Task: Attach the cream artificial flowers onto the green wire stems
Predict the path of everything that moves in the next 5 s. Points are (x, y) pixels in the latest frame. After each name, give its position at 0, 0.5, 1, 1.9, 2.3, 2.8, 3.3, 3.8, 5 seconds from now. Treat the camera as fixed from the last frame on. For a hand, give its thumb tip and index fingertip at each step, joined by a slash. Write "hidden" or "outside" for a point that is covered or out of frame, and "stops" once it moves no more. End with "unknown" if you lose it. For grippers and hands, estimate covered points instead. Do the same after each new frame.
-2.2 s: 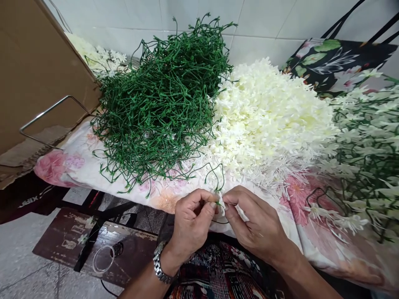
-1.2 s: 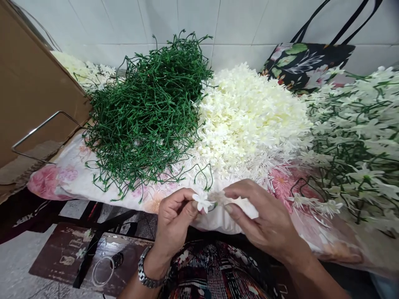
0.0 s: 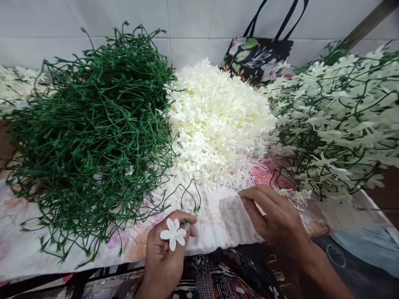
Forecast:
green wire stem with cream flower: (174, 233) (193, 221) (202, 207) (199, 195) (204, 203) (205, 219) (201, 224) (209, 224) (215, 228)
cream artificial flower: hidden hidden hidden hidden (236, 212) (233, 215) (227, 216) (238, 208) (229, 215)
left hand: (189, 222)/(194, 224) (211, 212)/(216, 212) (216, 204)/(222, 211) (207, 194)/(214, 198) (242, 208)/(229, 213) (225, 213)/(229, 213) (221, 215)/(227, 219) (221, 217)/(228, 212) (222, 220)/(234, 230)
right hand: (245, 198)/(238, 199) (243, 203)/(237, 210) (251, 204)/(241, 203) (245, 192)/(239, 194) (242, 209)/(239, 217) (239, 213)/(236, 219) (236, 225)/(228, 211) (239, 211)/(237, 213) (237, 213)/(230, 221)

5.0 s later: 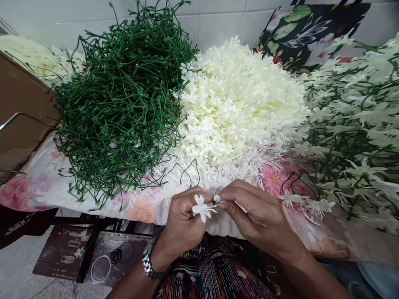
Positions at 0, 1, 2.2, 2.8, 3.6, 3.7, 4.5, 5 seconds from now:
green wire stem with cream flower: (201, 208) (193, 199) (193, 220) (196, 218) (195, 222) (195, 220) (202, 210) (204, 207)
cream artificial flower: (217, 199) (215, 202) (211, 208) (221, 211) (217, 213) (216, 212) (211, 203) (210, 201)
left hand: (210, 203)/(219, 214) (210, 201)/(215, 204) (204, 207)/(212, 214) (208, 211)/(219, 207) (209, 213)/(221, 220) (209, 214)/(219, 220) (202, 209)/(209, 217) (199, 208)/(206, 218)
right hand: (225, 199)/(216, 205) (222, 199)/(213, 196) (221, 209)/(214, 209) (229, 210)/(226, 220) (224, 211)/(217, 216) (223, 211)/(217, 216) (219, 206)/(212, 210) (218, 204)/(211, 209)

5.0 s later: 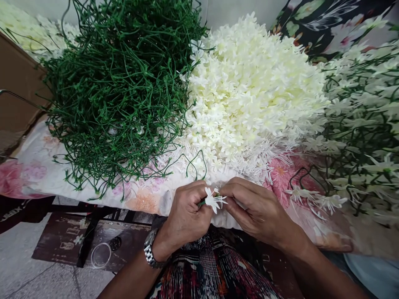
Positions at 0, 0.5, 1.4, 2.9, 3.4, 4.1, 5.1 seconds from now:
green wire stem with cream flower: (211, 199) (212, 196) (204, 195) (200, 194) (201, 193) (198, 194) (193, 195)
cream artificial flower: (218, 194) (218, 191) (218, 197) (217, 196) (214, 195) (212, 194) (211, 201)
left hand: (205, 200)/(213, 210) (206, 200)/(211, 210) (213, 195)/(210, 212) (209, 194)/(211, 208) (203, 194)/(207, 208) (204, 192)/(206, 207) (207, 196)/(205, 207)
right hand: (226, 197)/(219, 201) (226, 196)/(219, 199) (224, 196)/(221, 202) (228, 196)/(219, 200) (220, 195)/(215, 199) (219, 196)/(213, 200) (220, 202)/(213, 206)

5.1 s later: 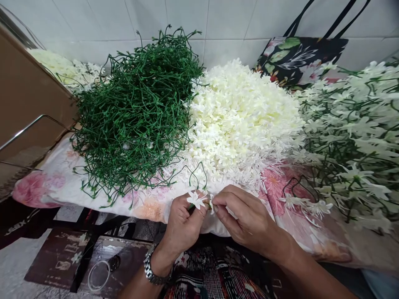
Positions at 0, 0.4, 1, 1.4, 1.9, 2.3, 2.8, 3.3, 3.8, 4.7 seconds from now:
green wire stem with cream flower: (196, 200) (197, 200) (197, 202) (196, 203) (333, 191) hidden hidden hidden hidden hidden
cream artificial flower: (211, 204) (211, 204) (211, 209) (214, 208) (328, 204) hidden hidden hidden hidden hidden
forked green wire stem: (198, 172) (198, 172) (198, 172) (198, 172) (198, 172) (198, 172) (198, 172) (199, 186) (223, 205) (196, 208)
left hand: (208, 201)/(207, 212) (211, 201)/(206, 213) (215, 208)/(205, 219) (213, 208)/(215, 209) (222, 214)/(229, 205) (198, 198)/(205, 195) (187, 184)/(190, 187) (186, 181)/(190, 192) (201, 209)/(207, 206) (200, 201)/(202, 199)
right hand: (219, 205)/(214, 209) (219, 206)/(212, 210) (219, 213)/(214, 217) (224, 210)/(218, 214) (360, 199)/(346, 188) (346, 201)/(338, 190) (281, 188)/(277, 188) (236, 194)/(231, 187) (234, 221)/(223, 215) (245, 173)/(244, 181)

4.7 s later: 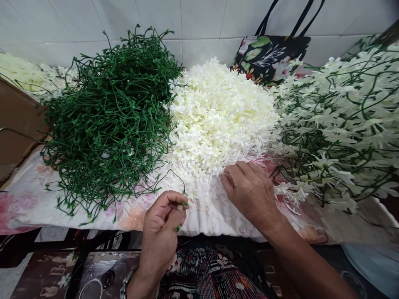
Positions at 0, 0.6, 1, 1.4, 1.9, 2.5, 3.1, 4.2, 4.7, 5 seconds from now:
forked green wire stem: (181, 213) (177, 197) (174, 187) (181, 206) (181, 214) (179, 219) (192, 219) (192, 220) (198, 213) (191, 220)
cream artificial flower: hidden hidden (182, 179) (179, 202) (186, 209) (192, 210) (199, 210) (191, 205) (187, 205) (187, 205)
left hand: (185, 206)/(186, 204) (178, 187)/(188, 188) (179, 178)/(183, 177) (182, 200)/(176, 197) (192, 207)/(188, 206) (187, 208)/(190, 205) (188, 211)/(201, 202) (188, 204)/(183, 225) stops
right hand: (228, 172)/(229, 180) (229, 182)/(226, 189) (226, 180)/(220, 186) (201, 206)/(195, 211) (196, 209)/(187, 215) (198, 207)/(193, 209) (203, 207)/(202, 213) (194, 201)/(191, 208) (194, 216)/(188, 199) (196, 211)/(187, 209)

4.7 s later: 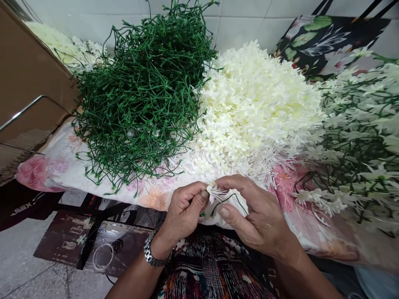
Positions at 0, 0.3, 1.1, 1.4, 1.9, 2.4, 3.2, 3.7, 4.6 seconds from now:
forked green wire stem: (221, 202) (213, 207) (211, 206) (211, 207) (214, 210) (214, 213) (212, 206) (210, 209) (203, 213)
left hand: (209, 190)/(205, 210) (211, 192)/(207, 210) (209, 194)/(202, 212) (210, 193)/(202, 211) (215, 193)/(216, 208) (215, 197)/(218, 209) (210, 192)/(214, 204) (211, 193)/(210, 210) (206, 192)/(211, 200)
right hand: (221, 203)/(217, 186) (222, 199)/(215, 195) (220, 194)/(214, 197) (218, 195)/(210, 195) (226, 198)/(219, 197) (226, 200)/(222, 202) (220, 195)/(218, 198) (220, 194)/(216, 200) (215, 195)/(214, 191)

